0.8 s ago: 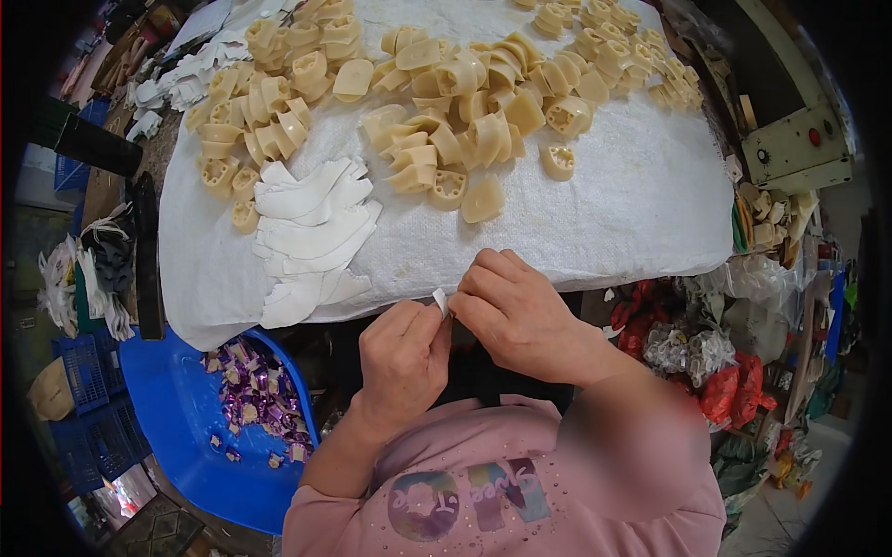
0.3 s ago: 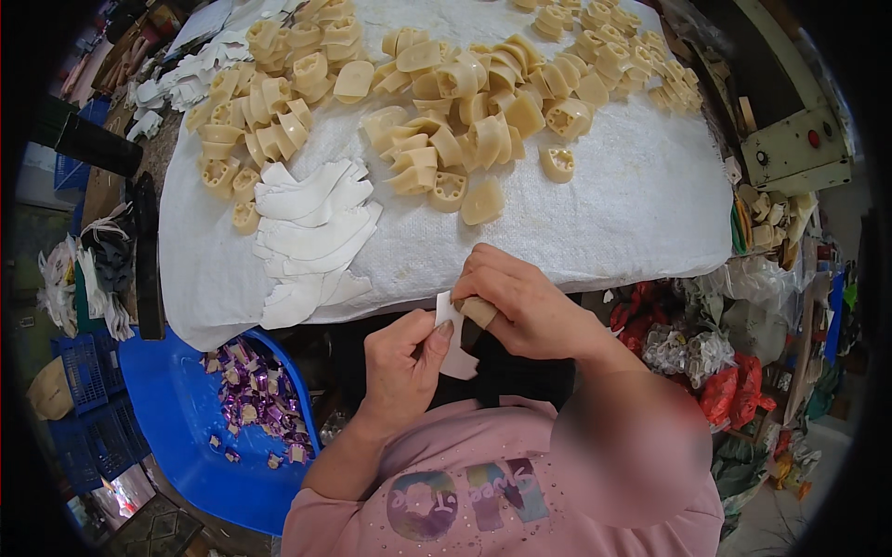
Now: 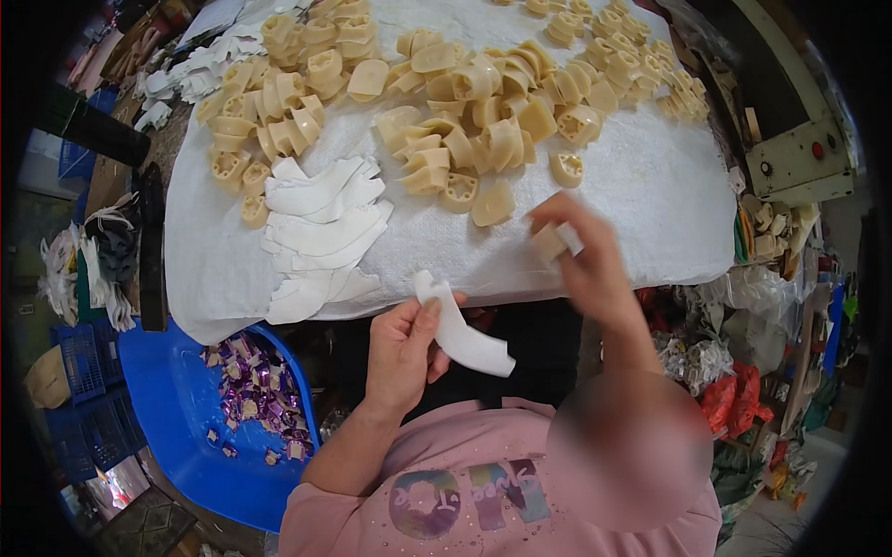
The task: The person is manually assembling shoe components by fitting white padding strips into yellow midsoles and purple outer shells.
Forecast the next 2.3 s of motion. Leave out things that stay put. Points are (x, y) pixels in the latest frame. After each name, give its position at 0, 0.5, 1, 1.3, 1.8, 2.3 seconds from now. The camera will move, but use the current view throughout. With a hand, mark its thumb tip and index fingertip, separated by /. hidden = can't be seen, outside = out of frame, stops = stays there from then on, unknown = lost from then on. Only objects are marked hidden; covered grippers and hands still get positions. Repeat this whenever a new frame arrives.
white curved padding strip: (460, 334) (433, 276) (418, 271) (406, 284) (402, 292) (410, 290)
pale yellow plastic heel piece: (566, 168) (586, 179) (575, 245) (452, 319) (449, 317) (443, 300)
left hand: (439, 303)/(461, 299) (413, 272)/(422, 253) (388, 280)/(409, 251) (400, 298)/(432, 266) (404, 309)/(440, 272) (388, 303)/(400, 275)
right hand: (551, 243)/(541, 216) (577, 189)/(585, 164) (566, 260)/(571, 220) (469, 314)/(474, 299) (466, 307)/(468, 296) (465, 307)/(466, 294)

